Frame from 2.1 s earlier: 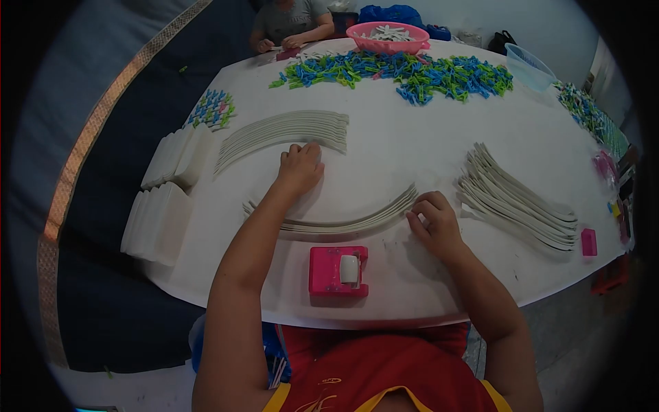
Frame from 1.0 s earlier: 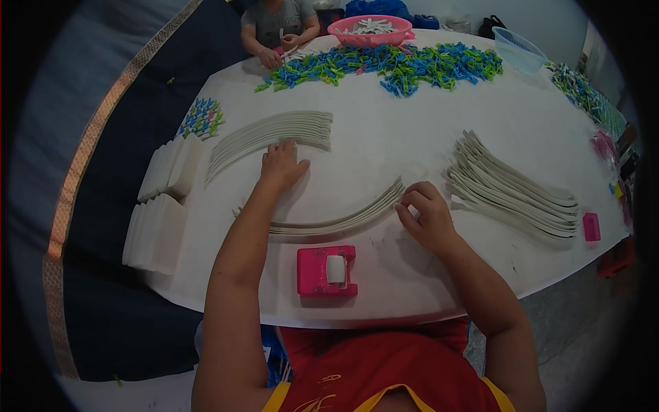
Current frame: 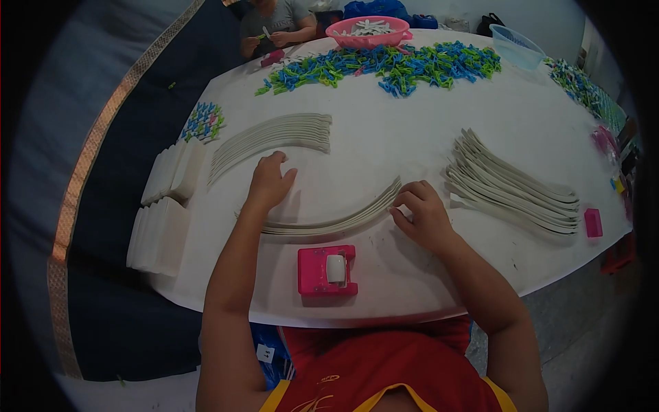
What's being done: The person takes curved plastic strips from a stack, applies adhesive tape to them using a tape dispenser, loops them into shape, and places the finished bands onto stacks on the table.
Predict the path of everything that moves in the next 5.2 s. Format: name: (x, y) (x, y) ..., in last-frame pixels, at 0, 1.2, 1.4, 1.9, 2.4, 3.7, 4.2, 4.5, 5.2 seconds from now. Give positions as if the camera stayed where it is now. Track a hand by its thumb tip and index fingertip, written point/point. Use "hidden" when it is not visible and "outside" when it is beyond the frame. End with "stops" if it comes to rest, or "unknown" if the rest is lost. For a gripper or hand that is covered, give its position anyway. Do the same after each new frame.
curved white plastic strip: hidden (237, 292) (237, 294) (228, 297) (247, 289) (428, 254) (457, 243) (386, 184) (244, 143)
left hand: (294, 172)/(284, 159) (302, 266)/(303, 256) (295, 270)/(296, 262) (283, 274)/(290, 272) (300, 273)/(308, 269) (316, 273)/(321, 271) (342, 271)/(349, 269) (274, 259)/(275, 247) (221, 235)/(220, 230)
right hand: (395, 211)/(402, 206) (339, 255)/(337, 252) (335, 261)/(334, 259) (328, 267)/(319, 265) (351, 265)/(340, 264) (540, 239)/(537, 236) (572, 217)/(570, 215) (511, 238)/(513, 233) (337, 194)/(334, 188)

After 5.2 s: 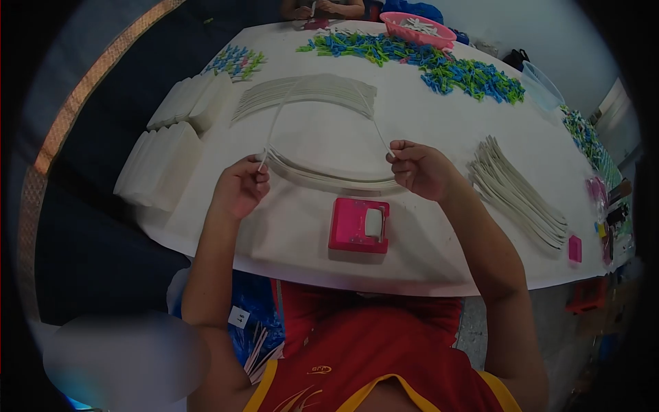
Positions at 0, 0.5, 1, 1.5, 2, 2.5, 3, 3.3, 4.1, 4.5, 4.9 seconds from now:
curved white plastic strip: (322, 76) (299, 111) (300, 112) (302, 110) (299, 101) (296, 102) (301, 101) stops
left hand: (256, 166)/(257, 160) (236, 146)/(237, 146) (232, 142)/(230, 139) (232, 139)/(227, 129) (230, 131)/(224, 124) (227, 129)/(221, 123) stops
right hand: (396, 151)/(395, 145) (362, 133)/(361, 130) (373, 126)/(370, 123) (379, 134)/(383, 135) (371, 125)/(373, 123) (372, 124)/(375, 123) (374, 123)/(376, 123) (376, 122)/(378, 123) (376, 122)/(379, 121) (377, 125)/(381, 121) (412, 156)/(412, 148)

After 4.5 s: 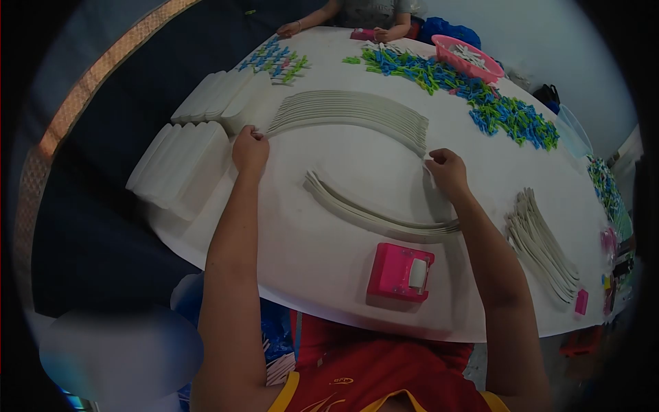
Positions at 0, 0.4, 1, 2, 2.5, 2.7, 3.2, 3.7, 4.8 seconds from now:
curved white plastic strip: hidden hidden (395, 229) (311, 286) (288, 277) (294, 273) (321, 269) (414, 266) (490, 281)
left hand: (259, 137)/(253, 129) (260, 137)/(255, 129) (269, 154)/(264, 147) (404, 271)/(410, 264) (378, 272)/(391, 270) (382, 272)/(394, 270) (394, 273)/(408, 271) (398, 275)/(411, 272) (410, 276)/(420, 276)
right hand: (427, 163)/(430, 157) (462, 207)/(464, 198) (462, 239)/(464, 235) (444, 272)/(446, 269) (424, 274)/(417, 272) (430, 276)/(424, 272) (444, 276)/(437, 273) (521, 291)/(518, 288) (556, 296)/(554, 293)

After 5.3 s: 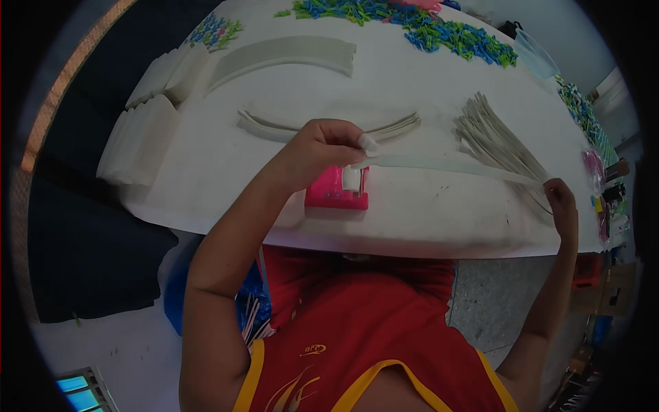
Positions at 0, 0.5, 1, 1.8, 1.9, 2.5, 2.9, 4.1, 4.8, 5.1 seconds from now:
curved white plastic strip: (465, 168) (365, 3) (298, 20) (275, 77) (276, 76) (274, 70) (274, 66) stops
left hand: (359, 158)/(368, 153) (326, 140)/(326, 129) (230, 126)/(232, 117) (201, 113)/(199, 109) (198, 112)/(194, 109) (204, 108)/(198, 99) (204, 103)/(197, 96) (199, 101)/(193, 95) stops
right hand: (548, 191)/(547, 189) (405, 135)/(404, 129) (384, 102)/(379, 93) (353, 87)/(350, 84) (355, 84)/(352, 80) (356, 89)/(359, 88) (352, 82)/(355, 81) (356, 80)/(358, 80) (358, 79)/(361, 79) (372, 88)/(376, 84)

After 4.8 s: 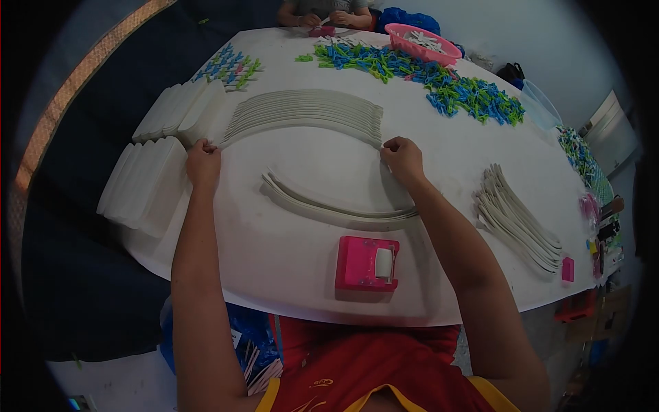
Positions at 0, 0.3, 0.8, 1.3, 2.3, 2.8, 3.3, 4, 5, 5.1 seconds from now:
curved white plastic strip: hidden hidden (347, 221) (352, 218) (258, 274) (271, 268) (295, 266) (451, 257) (478, 246) (465, 221)
left hand: (215, 150)/(208, 141) (214, 150)/(207, 142) (213, 151)/(207, 143) (276, 185)/(272, 175) (342, 265)/(354, 262) (351, 265)/(365, 262) (359, 267)/(372, 263) (364, 267)/(375, 265) (404, 249)/(413, 247) (373, 236)/(383, 219)
right hand: (385, 149)/(387, 148) (405, 168)/(408, 163) (426, 222)/(427, 214) (429, 214)/(430, 212) (392, 262)/(385, 259) (404, 263)/(396, 260) (432, 264)/(425, 263) (532, 268)/(530, 266) (550, 257)/(549, 256) (536, 258)/(536, 256)

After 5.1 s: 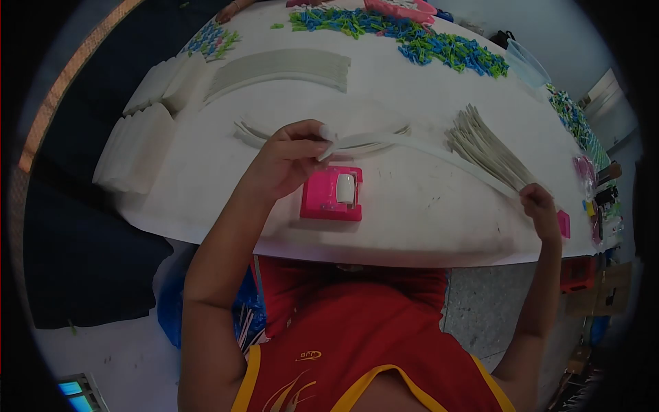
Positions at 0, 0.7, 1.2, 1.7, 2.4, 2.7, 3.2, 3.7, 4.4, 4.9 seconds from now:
curved white plastic strip: (432, 149) (292, 19) (266, 93) (266, 90) (266, 85) (267, 79) stops
left hand: (318, 146)/(325, 129) (248, 144)/(246, 137) (200, 135)/(202, 131) (194, 125)/(192, 119) (198, 118)/(194, 109) (198, 114)/(193, 107) (195, 112)/(191, 106) stops
right hand: (523, 199)/(523, 196) (367, 130)/(364, 122) (343, 102)/(340, 99) (347, 98)/(344, 96) (351, 103)/(354, 103) (348, 99)/(351, 96) stops

